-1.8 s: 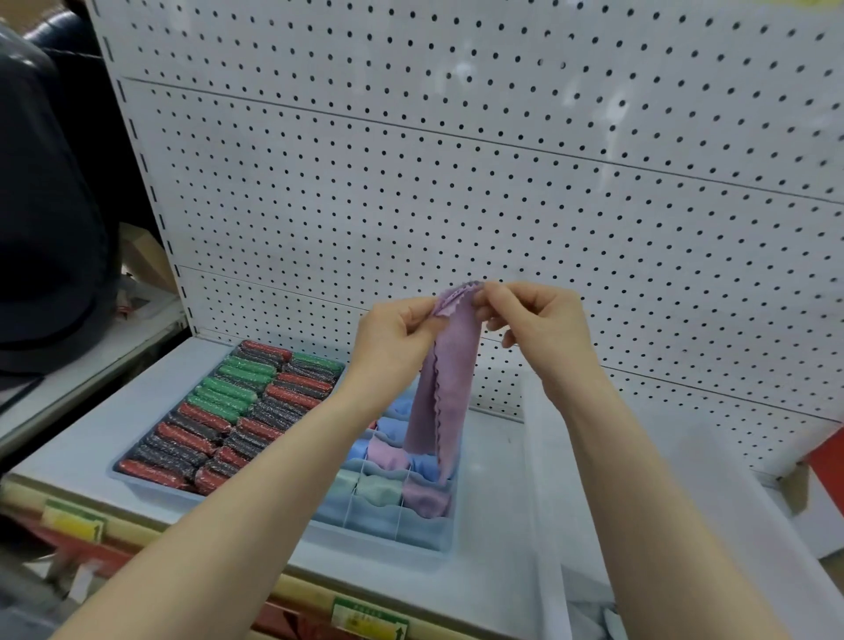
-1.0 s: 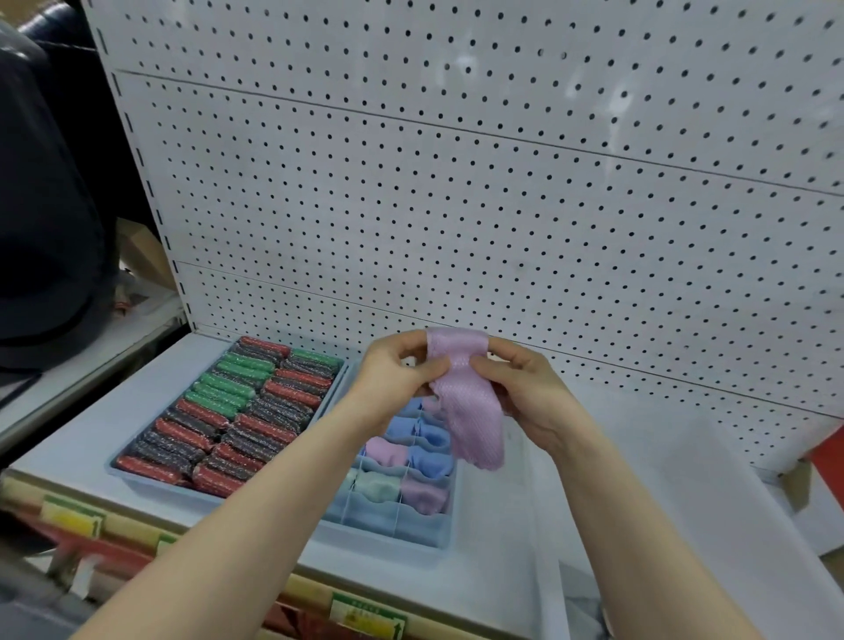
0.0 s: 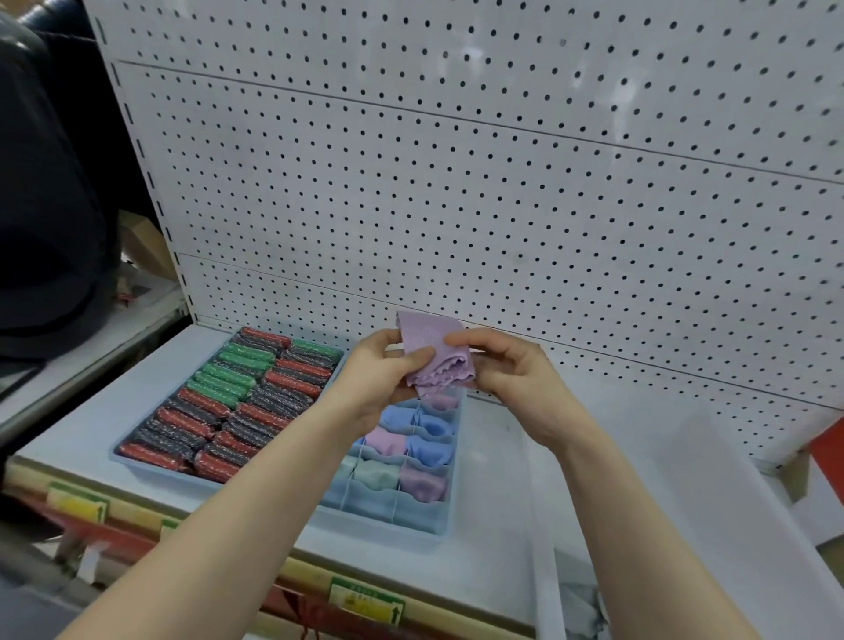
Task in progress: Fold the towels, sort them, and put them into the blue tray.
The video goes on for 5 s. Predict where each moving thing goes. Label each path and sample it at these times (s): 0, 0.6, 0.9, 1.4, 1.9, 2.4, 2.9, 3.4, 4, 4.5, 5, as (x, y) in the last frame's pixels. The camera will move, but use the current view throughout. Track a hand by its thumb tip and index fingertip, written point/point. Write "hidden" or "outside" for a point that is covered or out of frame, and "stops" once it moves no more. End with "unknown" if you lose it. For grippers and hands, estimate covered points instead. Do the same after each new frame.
lilac cloth: (438, 351) (448, 337) (446, 345) (392, 407) (328, 432) (304, 476) (304, 479) (294, 479) (321, 493) stops
mint green cloth: (593, 617) (593, 617) (593, 617) (593, 617) (593, 617) (593, 617) (593, 617) (593, 617) (593, 617) outside (692, 496)
gray cloth: hidden hidden hidden hidden hidden hidden hidden hidden hidden (590, 597) (580, 502)
left hand: (430, 350)/(421, 340) (443, 371)/(442, 323) (467, 381)/(441, 338) (365, 395)/(385, 387) (321, 435)/(329, 400) (294, 460)/(308, 438) (291, 459)/(306, 437) (293, 459)/(307, 438) (350, 430)/(363, 423) (566, 481)/(578, 459) (563, 414)/(587, 422)
right hand: (469, 377)/(446, 345) (464, 351)/(468, 354) (461, 369)/(482, 344) (421, 406)/(415, 394) (342, 446)/(348, 439) (319, 492)/(326, 471) (320, 490)/(337, 489) (311, 485)/(331, 491) (528, 462)/(519, 456) (639, 558)/(635, 553) (706, 407)/(706, 404)

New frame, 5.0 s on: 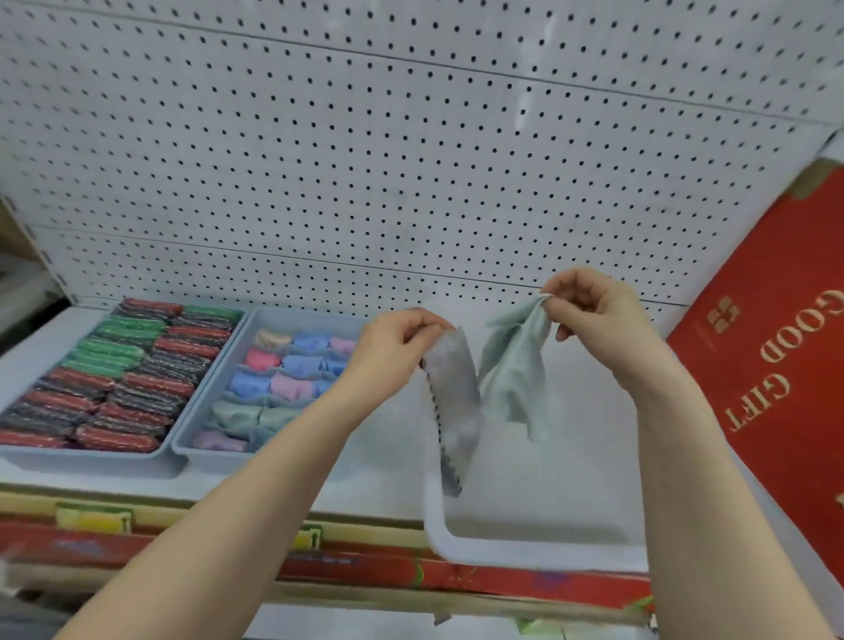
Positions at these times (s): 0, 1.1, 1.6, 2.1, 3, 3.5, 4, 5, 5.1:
mint green cloth: (518, 369) (398, 320) (321, 315) (303, 328) (290, 298) (268, 283) (256, 282) (251, 281) (264, 275)
gray cloth: (454, 402) (463, 439) stops
left hand: (434, 329)/(452, 332) (326, 279)/(330, 287) (260, 221)/(252, 227) (316, 230)/(332, 219) (319, 221)/(293, 165) (288, 209)/(294, 209) (277, 210)/(274, 201) (288, 225)/(301, 201) (275, 213)/(291, 193)
right hand: (548, 304)/(544, 299) (462, 233)/(458, 236) (443, 216)/(452, 245) (353, 241)/(344, 256) (343, 223)/(333, 241) (352, 214)/(347, 210) (352, 212)/(349, 219) (313, 191)/(301, 203) (337, 202)/(333, 193)

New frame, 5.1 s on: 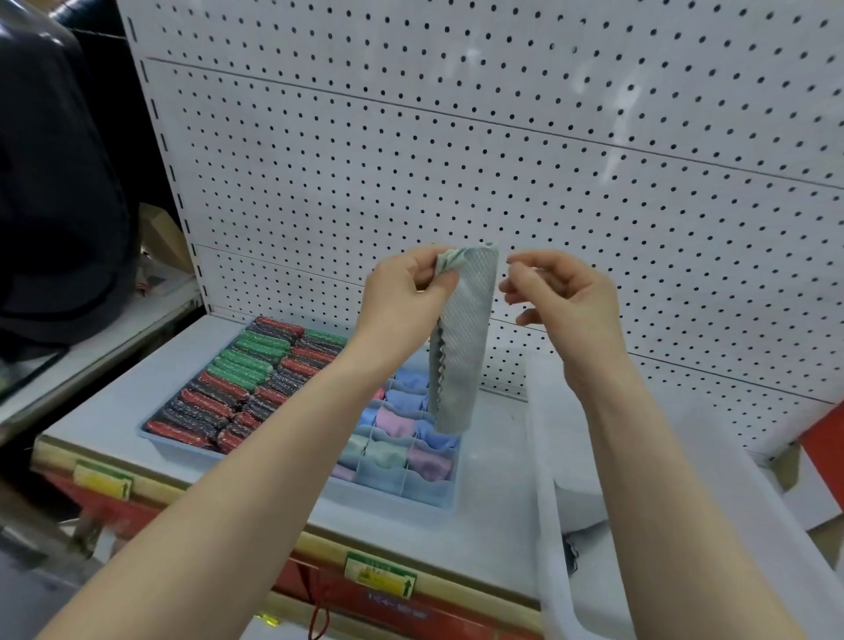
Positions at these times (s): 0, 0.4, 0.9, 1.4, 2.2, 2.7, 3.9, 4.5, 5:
mint green cloth: (462, 338) (460, 348) (475, 365) (455, 347) (440, 365) (413, 411) (373, 480) stops
gray cloth: (579, 511) (579, 511) (579, 511) (579, 511) (579, 511) (579, 511) (579, 511) (574, 516) (604, 407)
left hand: (449, 272)/(470, 257) (461, 287)/(463, 300) (449, 321)/(472, 312) (448, 336)/(442, 315) (422, 390)/(435, 355) (390, 406)/(400, 387) (348, 458)/(348, 467) (439, 423)/(447, 423) (577, 407)/(565, 348)
right hand: (512, 270)/(507, 261) (464, 346)/(454, 333) (500, 347)/(494, 349) (475, 354)/(473, 328) (456, 390)/(470, 359) (426, 419)/(422, 399) (382, 482)/(382, 468) (580, 547)/(574, 511) (592, 388)/(577, 384)

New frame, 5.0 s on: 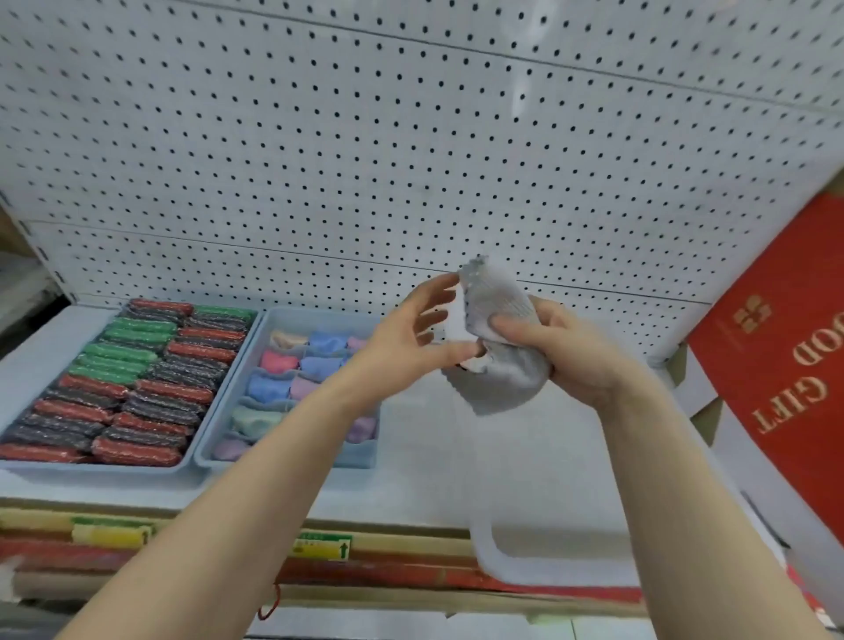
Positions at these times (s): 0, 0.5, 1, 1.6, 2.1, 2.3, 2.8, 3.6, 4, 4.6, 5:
gray cloth: (497, 343) (425, 350) (327, 300) (316, 326) (328, 322) (321, 310) (315, 269) (328, 320) (307, 306) (313, 307) (290, 298)
left hand: (477, 346)/(464, 286) (388, 290)/(383, 249) (293, 218)/(295, 205) (320, 231)/(324, 231) (327, 278)/(301, 212) (338, 323)/(337, 278) (301, 335)/(313, 259) (309, 303)/(323, 283) (263, 267)/(302, 260) (269, 255)/(298, 224) (284, 293)/(277, 287)
right hand: (491, 324)/(477, 323) (447, 281)/(437, 256) (409, 223)/(396, 210) (332, 220)/(340, 199) (345, 238)/(339, 178) (341, 213)/(342, 162) (349, 219)/(340, 166) (349, 300)/(341, 277) (329, 272)/(317, 280) (324, 262)/(313, 257) (307, 298)/(314, 257)

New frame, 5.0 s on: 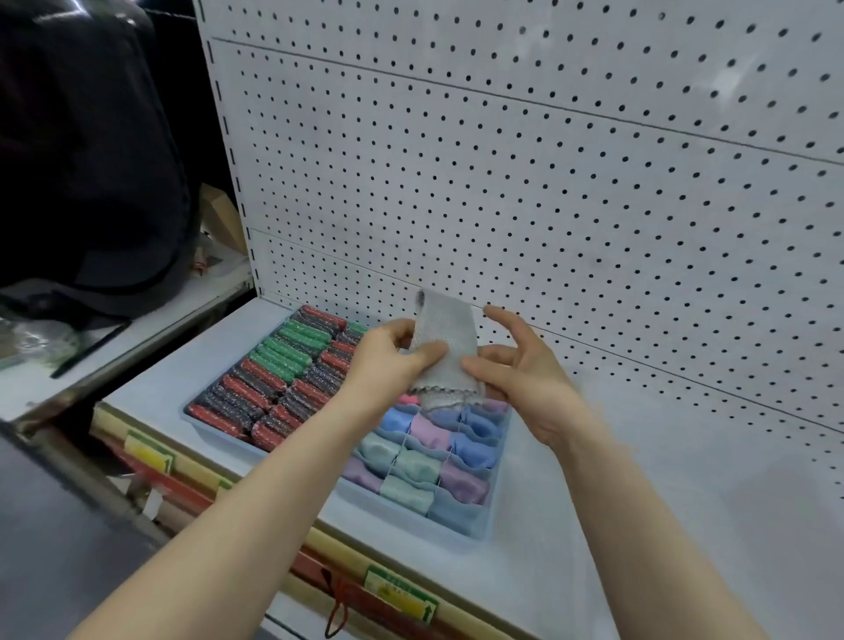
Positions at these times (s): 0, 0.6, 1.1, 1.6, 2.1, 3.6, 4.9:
gray cloth: (446, 348) (413, 356) (404, 365) (414, 419) (449, 494) (471, 525) (471, 525)
left hand: (442, 343)/(438, 335) (402, 365)/(404, 351) (391, 369)/(390, 352) (397, 406)/(407, 401) (401, 467)/(425, 444) (437, 378)/(452, 369) (430, 372)/(439, 376)
right hand: (464, 354)/(476, 314) (432, 370)/(432, 381) (421, 373)/(425, 387) (437, 430)/(425, 422) (451, 503)/(458, 487) (498, 402)/(492, 395) (462, 389)/(468, 391)

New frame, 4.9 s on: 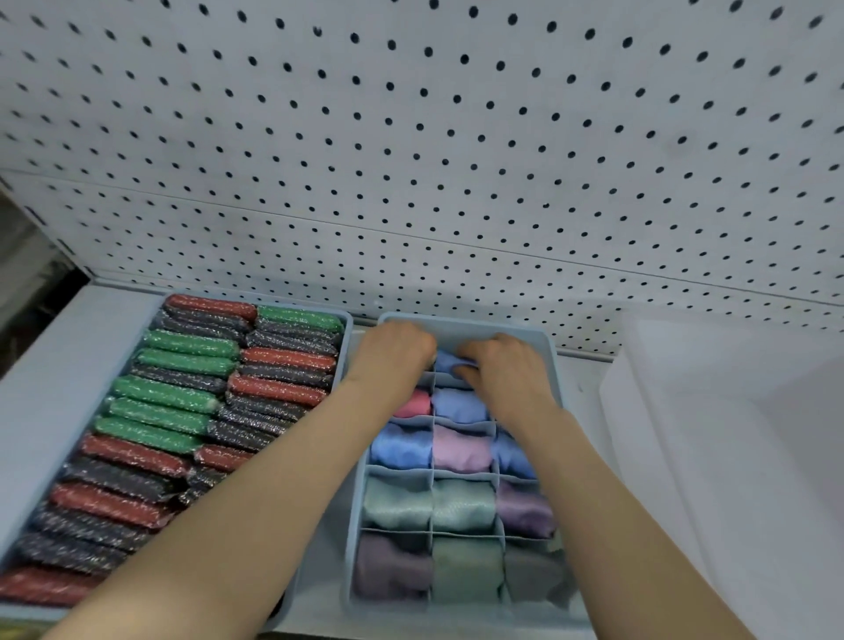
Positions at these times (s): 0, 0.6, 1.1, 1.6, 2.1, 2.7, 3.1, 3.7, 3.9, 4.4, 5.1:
left hand: (407, 351)/(418, 350) (403, 379)/(415, 367) (452, 395)/(462, 377) (461, 446)/(474, 423) (449, 455)/(465, 432) (408, 488)/(424, 477) (413, 502)/(428, 485) (363, 514)/(385, 483) (227, 395)/(220, 331) (230, 386)/(216, 309) (176, 477)/(192, 397)
right hand: (456, 363)/(462, 360) (470, 397)/(464, 384) (511, 399)/(504, 386) (510, 399)/(507, 395) (545, 473)/(532, 476) (513, 490)/(509, 480) (473, 514)/(466, 494) (512, 505)/(506, 513) (310, 407)/(333, 363) (254, 366)/(297, 320) (242, 465)/(284, 405)

